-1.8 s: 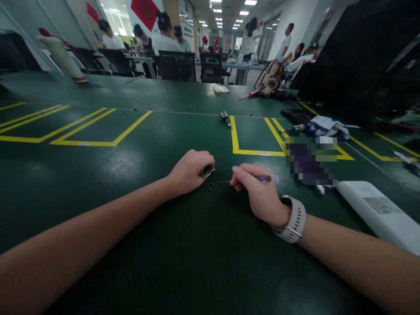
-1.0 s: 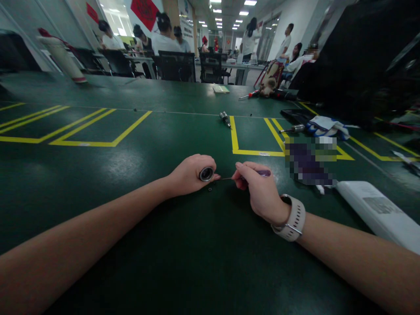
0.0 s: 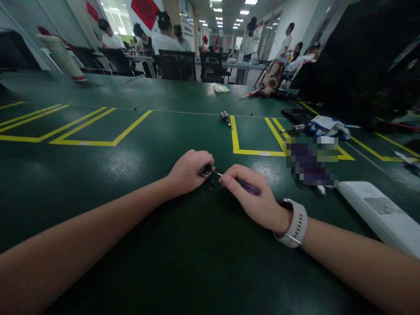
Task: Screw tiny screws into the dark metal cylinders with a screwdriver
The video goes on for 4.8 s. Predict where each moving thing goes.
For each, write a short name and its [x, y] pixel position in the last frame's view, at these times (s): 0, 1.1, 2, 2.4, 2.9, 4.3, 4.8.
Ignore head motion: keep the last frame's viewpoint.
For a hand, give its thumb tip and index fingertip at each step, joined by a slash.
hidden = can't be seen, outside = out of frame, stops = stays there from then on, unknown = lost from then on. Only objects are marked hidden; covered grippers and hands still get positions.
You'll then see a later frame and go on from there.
dark metal cylinder with silver rim: [206, 170] [205, 170] [203, 164] [184, 151] [177, 163] [187, 181] [187, 182]
purple-handled screwdriver: [236, 181] [239, 174] [245, 175] [241, 178] [244, 176] [218, 207] [217, 209]
left hand: [212, 169]/[208, 171] [208, 168]/[207, 173] [213, 164]/[205, 164] [203, 151]/[192, 149] [178, 173]/[182, 154] [192, 182]/[197, 170] [193, 182]/[197, 171]
right hand: [223, 180]/[221, 189] [230, 168]/[226, 175] [235, 159]/[240, 179] [231, 162]/[234, 182] [234, 162]/[236, 182] [215, 215]/[201, 211] [214, 215]/[197, 211]

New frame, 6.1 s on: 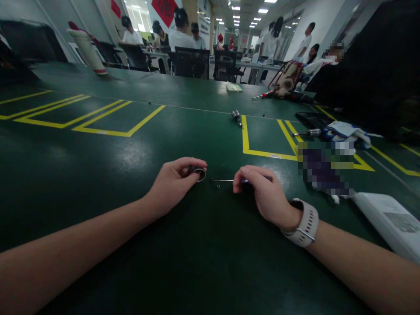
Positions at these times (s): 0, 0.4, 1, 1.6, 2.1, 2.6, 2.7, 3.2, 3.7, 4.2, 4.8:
purple-handled screwdriver: [241, 181] [239, 182] [240, 182] [239, 184] [241, 190] [240, 188] [239, 188] [229, 193] [229, 200] stops
tiny screw: [213, 179] [209, 179] hidden hidden [212, 188] [206, 176] [205, 173] hidden hidden hidden hidden
left hand: [204, 175]/[208, 167] [205, 176]/[211, 167] [210, 180]/[215, 170] [209, 176]/[211, 166] [207, 175]/[205, 161] [205, 173]/[205, 158] [205, 173]/[205, 158] [206, 174]/[207, 165] [207, 173]/[209, 161] stops
right hand: [240, 168]/[235, 188] [237, 170]/[231, 188] [236, 171]/[231, 189] [236, 172]/[230, 190] [232, 177]/[233, 202] [240, 179]/[229, 198] [238, 183]/[227, 197] [224, 197]/[212, 201] [224, 205]/[217, 209] stops

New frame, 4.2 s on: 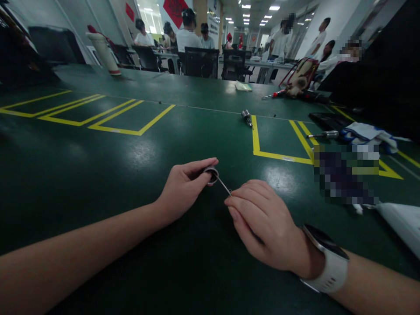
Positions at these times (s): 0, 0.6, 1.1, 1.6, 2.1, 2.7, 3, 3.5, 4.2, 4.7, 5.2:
dark metal cylinder with silver rim: [211, 175] [211, 174] [213, 176] [213, 175] [214, 176] [215, 177] [213, 175] [212, 173] [216, 168] [216, 173] [216, 175]
purple-handled screwdriver: [240, 205] [240, 205] [244, 208] [241, 207] [242, 208] [242, 206] [264, 205] [267, 185] [266, 186] [256, 189] [248, 199]
tiny screw: [230, 190] [230, 190] [230, 190] [230, 190] [230, 190] [230, 190] [230, 190] [230, 190] [231, 195] [219, 174] hidden
left hand: [216, 172]/[218, 159] [216, 174]/[220, 160] [216, 175]/[221, 161] [217, 176]/[220, 161] [216, 175]/[221, 162] [216, 176]/[223, 162] [216, 174]/[222, 161] [220, 183]/[220, 163] [223, 177]/[219, 162] [219, 177]/[219, 163] [218, 176]/[215, 169]
right hand: [233, 212]/[226, 211] [234, 210]/[226, 210] [237, 212]/[229, 217] [236, 210]/[225, 211] [237, 212]/[226, 214] [236, 210]/[225, 210] [258, 196]/[247, 212] [263, 164]/[267, 189] [259, 165]/[262, 192] [257, 180]/[247, 199] [240, 201]/[235, 208]

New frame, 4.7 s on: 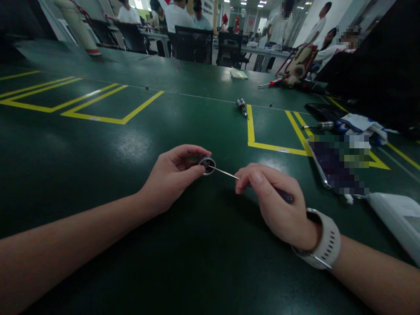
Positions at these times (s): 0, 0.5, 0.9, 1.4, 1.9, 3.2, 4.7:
dark metal cylinder with silver rim: [207, 165] [207, 168] [204, 169] [205, 168] [195, 156] [205, 160] [203, 154]
purple-handled screwdriver: [249, 183] [241, 194] [237, 202] [249, 201] [248, 173] [245, 170] [242, 170]
left hand: [210, 170]/[210, 155] [208, 169]/[205, 161] [206, 167]/[205, 164] [208, 169]/[209, 159] [200, 164]/[200, 152] [217, 162]/[211, 164] [219, 159]/[209, 159]
right hand: [250, 173]/[239, 194] [231, 196]/[226, 203] [224, 207]/[219, 214] [240, 203]/[232, 213] [245, 165]/[238, 171] [241, 168]/[233, 173] [237, 171]/[227, 163]

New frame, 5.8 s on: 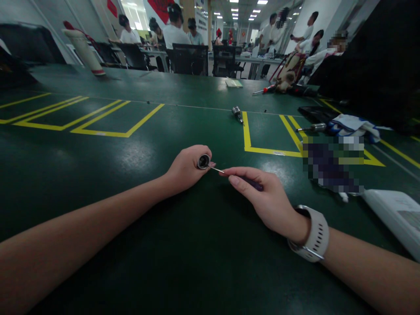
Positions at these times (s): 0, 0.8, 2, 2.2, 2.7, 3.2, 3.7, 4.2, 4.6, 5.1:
purple-handled screwdriver: [236, 177] [238, 176] [238, 176] [238, 178] [238, 175] [238, 175] [238, 175] [242, 179] [246, 177] [237, 178]
right hand: [230, 179]/[221, 173] [232, 176]/[224, 173] [237, 173]/[227, 170] [232, 179]/[223, 175] [237, 171]/[227, 169] [234, 173]/[225, 171] [241, 170]/[235, 172] [236, 172]/[230, 178] [243, 170]/[235, 175] [230, 180]/[221, 176]

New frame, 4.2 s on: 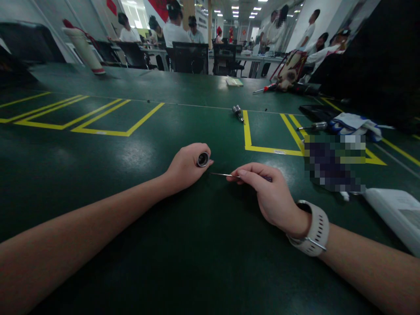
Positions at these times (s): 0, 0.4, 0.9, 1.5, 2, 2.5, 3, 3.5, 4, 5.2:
dark metal cylinder with silver rim: [203, 159] [206, 165] [207, 164] [206, 163] [203, 162] [202, 161] [204, 164] [204, 162] [205, 162] [207, 168]
right hand: [237, 171]/[231, 176] [243, 168]/[236, 173] [230, 178]/[222, 174] [232, 174]/[225, 172] [233, 174]/[224, 169] [234, 173]/[225, 169] [233, 171]/[226, 170] [242, 166]/[236, 172] [234, 176]/[225, 174] [235, 173]/[227, 177]

